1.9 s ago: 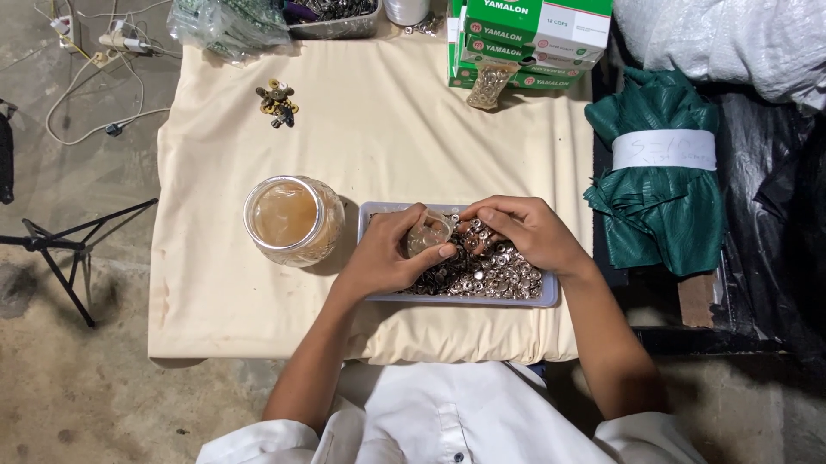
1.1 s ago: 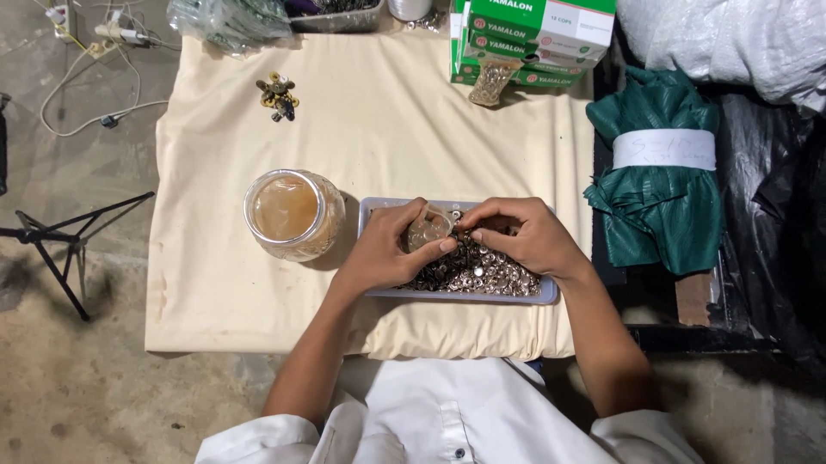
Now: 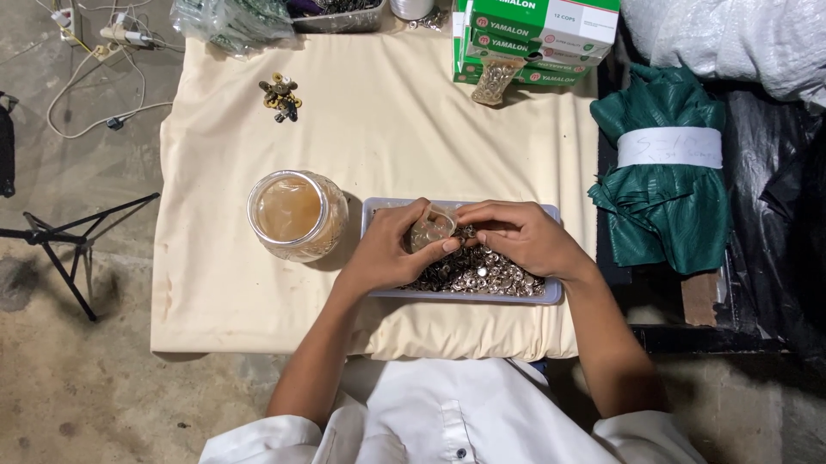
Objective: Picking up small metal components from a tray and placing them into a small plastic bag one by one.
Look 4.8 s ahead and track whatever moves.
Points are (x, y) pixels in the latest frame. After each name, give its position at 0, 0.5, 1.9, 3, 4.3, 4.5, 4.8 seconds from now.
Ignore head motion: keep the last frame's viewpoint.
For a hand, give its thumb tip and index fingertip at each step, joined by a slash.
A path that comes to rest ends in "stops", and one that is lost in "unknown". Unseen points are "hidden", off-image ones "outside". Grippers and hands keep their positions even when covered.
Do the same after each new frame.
small clear plastic bag of metal parts: (431, 229) (431, 229) (442, 230) (440, 221) (432, 200) stops
left hand: (458, 242)/(447, 227) (457, 241)/(446, 227) (462, 250)/(448, 226) (450, 245)/(453, 205) (436, 222)/(444, 196) (434, 221)/(441, 198) (435, 224)/(439, 212)
right hand: (484, 236)/(459, 221) (471, 249)/(459, 237) (477, 243)/(472, 237) (454, 266)/(446, 253) (476, 242)/(458, 222) (477, 235)/(460, 223) (466, 234)/(467, 235)

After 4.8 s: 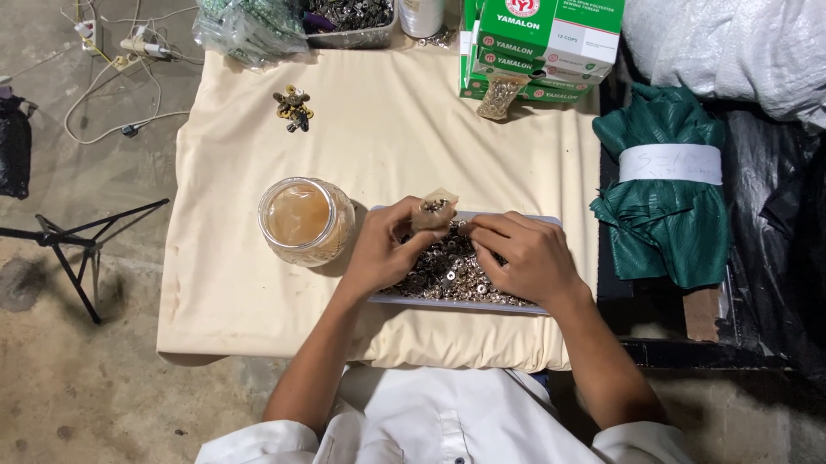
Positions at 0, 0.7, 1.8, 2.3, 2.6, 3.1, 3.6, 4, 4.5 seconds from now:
small clear plastic bag of metal parts: (434, 211) (439, 221) (435, 220) (436, 220) (437, 221) (435, 225) (448, 239) (445, 242) (435, 223)
left hand: (439, 230)/(444, 219) (444, 236)/(445, 227) (448, 232)/(436, 229) (446, 235)/(436, 232) (449, 232)/(440, 231) (452, 240)/(455, 207) (462, 261)/(454, 243) (462, 257)/(459, 243) (450, 243)/(449, 209)
right hand: (470, 241)/(470, 243) (463, 257)/(457, 249) (486, 242)/(475, 226) (469, 246)/(474, 246) (464, 252)/(470, 248) (475, 244)/(469, 242) (479, 244)/(477, 239) (477, 240)/(464, 234) (466, 266)/(463, 252)

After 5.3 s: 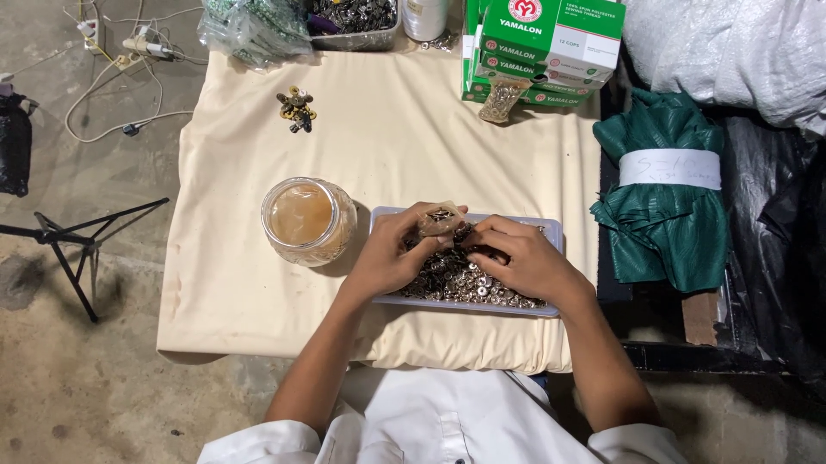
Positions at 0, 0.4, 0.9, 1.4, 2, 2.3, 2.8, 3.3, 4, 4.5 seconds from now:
small clear plastic bag of metal parts: (440, 220) (437, 226) (436, 226) (435, 228) (438, 229) (438, 230) (442, 230) (450, 247) (442, 234) (441, 225)
left hand: (449, 237)/(460, 207) (451, 240)/(448, 229) (453, 238)/(457, 209) (451, 236)/(454, 209) (452, 239)/(455, 212) (454, 239)/(457, 212) (456, 241)/(458, 215) (468, 261)/(466, 237) (461, 256)/(458, 221) (448, 241)/(456, 202)
right hand: (470, 256)/(466, 248) (476, 245)/(466, 243) (478, 243)/(469, 234) (488, 233)/(481, 225) (482, 246)/(472, 228) (481, 247)/(465, 232) (489, 247)/(466, 237) (481, 245)/(474, 235) (485, 235)/(471, 232) (477, 279)/(477, 251)

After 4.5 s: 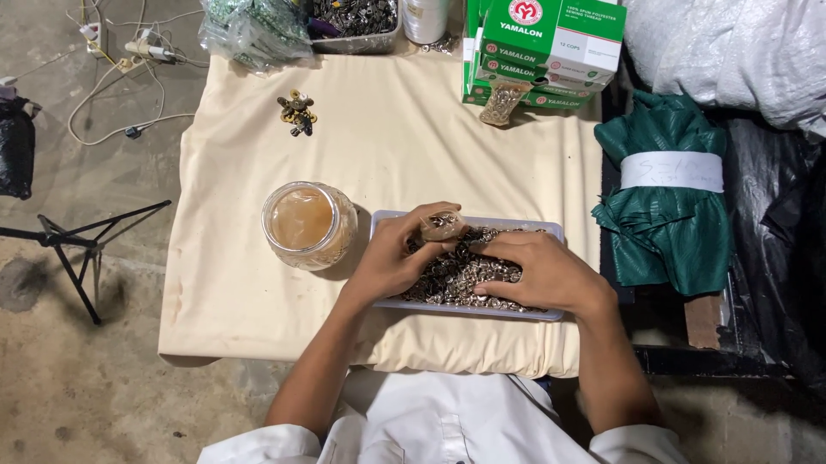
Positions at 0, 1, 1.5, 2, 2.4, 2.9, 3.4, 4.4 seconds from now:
small clear plastic bag of metal parts: (441, 229) (433, 235) (440, 242) (451, 254) (449, 254) (437, 242) (445, 234) (438, 223)
left hand: (448, 246)/(456, 206) (452, 243)/(449, 217) (462, 258)/(459, 233) (464, 274)/(457, 246) (467, 276)/(461, 247) (456, 247)/(460, 230) (458, 253)/(466, 215) (454, 238)/(453, 196)
right hand: (478, 283)/(477, 255) (482, 251)/(473, 234) (485, 245)/(473, 238) (482, 253)/(477, 245) (485, 250)/(468, 245) (487, 260)/(478, 253) (485, 253)/(469, 243) (475, 259)/(460, 244)

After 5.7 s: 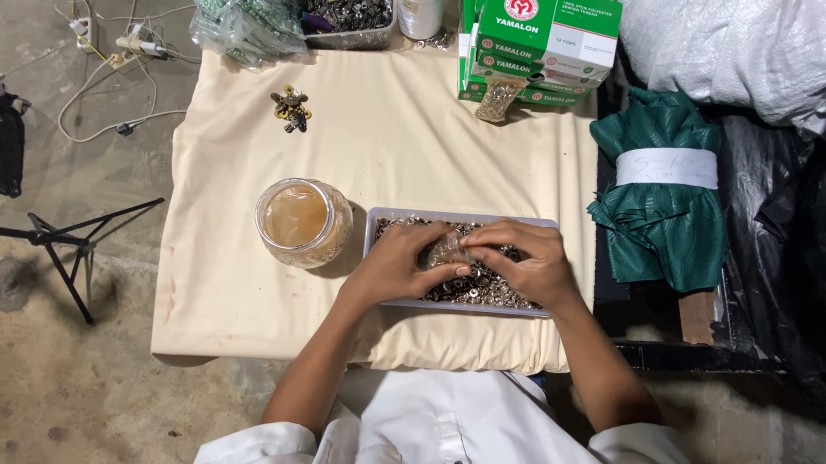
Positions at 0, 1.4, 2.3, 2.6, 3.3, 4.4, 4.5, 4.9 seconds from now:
small clear plastic bag of metal parts: (445, 250) (439, 237) (433, 225) (433, 227) (443, 231) (433, 238) stops
left hand: (467, 273)/(463, 242) (455, 247)/(462, 221) (450, 234)/(452, 209) (449, 234)/(451, 210) (458, 247)/(462, 213) (454, 246)/(456, 222) (451, 241)/(457, 222) (455, 250)/(448, 225)
right hand: (476, 249)/(469, 240) (474, 255)/(469, 248) (488, 246)/(475, 247) (468, 247)/(476, 250) (479, 237)/(473, 226) (468, 268)/(467, 260) (467, 265)/(467, 259) (474, 268)/(466, 263)

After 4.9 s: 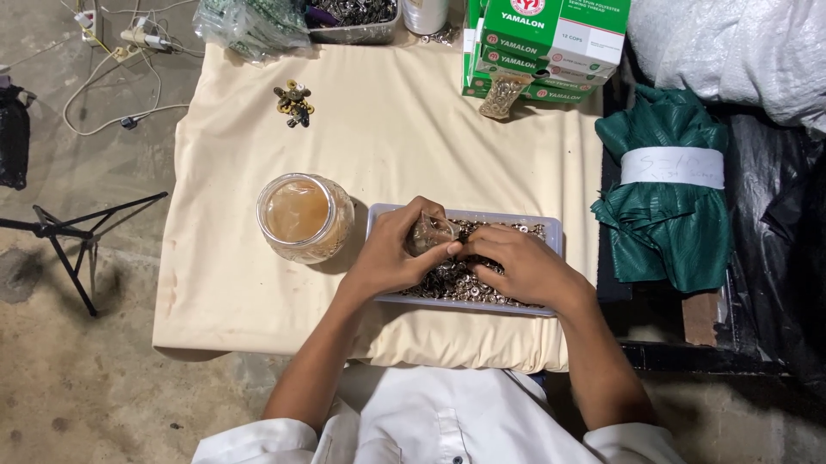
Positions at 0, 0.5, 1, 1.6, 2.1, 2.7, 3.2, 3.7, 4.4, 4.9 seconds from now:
small clear plastic bag of metal parts: (432, 233) (429, 233) (434, 233) (436, 234) (439, 238) (449, 240) (442, 231) (437, 224) (439, 232) (440, 222)
left hand: (457, 247)/(450, 222) (448, 236)/(450, 220) (452, 242)/(451, 224) (454, 244)/(452, 223) (460, 254)/(460, 230) (466, 265)/(471, 227) (455, 249)/(461, 220) (449, 238)/(453, 221) (454, 246)/(456, 226) (458, 248)/(460, 204)
right hand: (475, 265)/(468, 260) (479, 247)/(464, 241) (491, 228)/(478, 219) (475, 248)/(467, 237) (474, 247)/(479, 242) (488, 234)/(478, 225) (475, 239)/(462, 226) (461, 270)/(453, 253) (473, 252)/(461, 242) (472, 242)/(466, 240)

